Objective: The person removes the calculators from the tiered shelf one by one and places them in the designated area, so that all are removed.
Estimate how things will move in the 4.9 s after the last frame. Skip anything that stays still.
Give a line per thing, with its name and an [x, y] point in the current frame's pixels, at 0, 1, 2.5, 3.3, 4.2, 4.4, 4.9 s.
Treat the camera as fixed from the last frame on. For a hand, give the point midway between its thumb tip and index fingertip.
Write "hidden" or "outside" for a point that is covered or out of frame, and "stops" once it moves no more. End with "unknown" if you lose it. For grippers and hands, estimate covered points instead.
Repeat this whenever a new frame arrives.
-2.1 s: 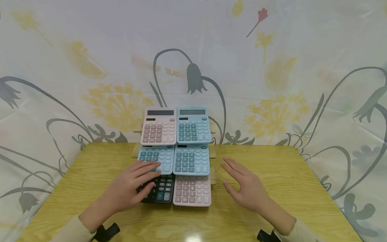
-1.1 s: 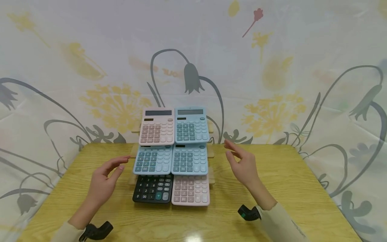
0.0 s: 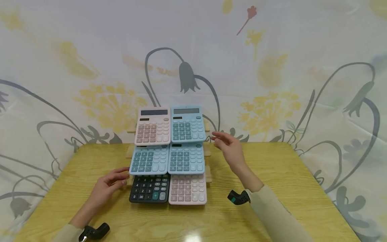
light blue calculator: [187, 124] [187, 124] [189, 125] [197, 126] [216, 128] [220, 129] [230, 135]
right hand: [216, 136] [207, 135] [206, 134] [214, 135] [233, 139] [236, 141] [245, 146]

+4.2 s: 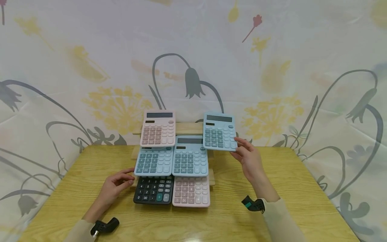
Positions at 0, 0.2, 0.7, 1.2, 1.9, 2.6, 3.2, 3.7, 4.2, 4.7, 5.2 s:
light blue calculator: [220, 131] [224, 132] [234, 138] [237, 150] [234, 157] [229, 160] stops
right hand: [236, 143] [240, 144] [249, 149] [251, 160] [249, 166] [245, 167] stops

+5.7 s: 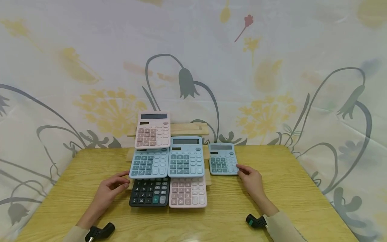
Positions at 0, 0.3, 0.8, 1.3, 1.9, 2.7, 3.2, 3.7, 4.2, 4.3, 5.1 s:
right hand: [239, 167] [239, 167] [242, 165] [241, 160] [229, 152] [207, 144] [196, 142] [183, 141] [174, 140] [173, 139] [168, 138]

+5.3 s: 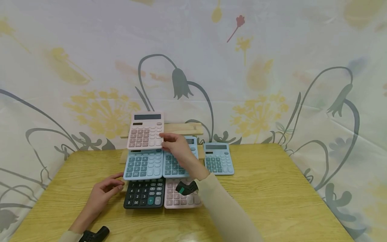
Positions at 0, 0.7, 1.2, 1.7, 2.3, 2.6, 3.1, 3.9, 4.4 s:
pink calculator: [146, 130] [151, 131] [162, 131] [173, 131] [189, 131] [196, 130] [206, 131] [217, 130] [225, 133]
right hand: [162, 138] [167, 139] [179, 139] [190, 139] [205, 139] [213, 139] [222, 139] [232, 139] [241, 142]

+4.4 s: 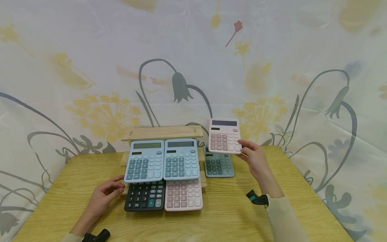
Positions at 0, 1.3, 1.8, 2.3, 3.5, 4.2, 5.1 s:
pink calculator: [225, 135] [239, 152] [245, 156] stops
right hand: [241, 144] [254, 158] [260, 161] [261, 162] [262, 163] stops

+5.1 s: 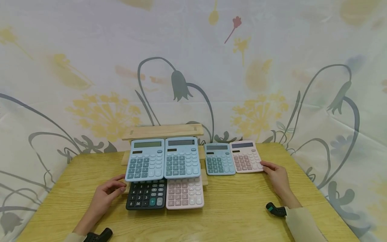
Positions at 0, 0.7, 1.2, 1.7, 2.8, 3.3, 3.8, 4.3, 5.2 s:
right hand: [263, 163] [260, 163] [259, 163] [264, 161] [245, 161] [226, 166] [212, 168] [203, 167] [199, 163]

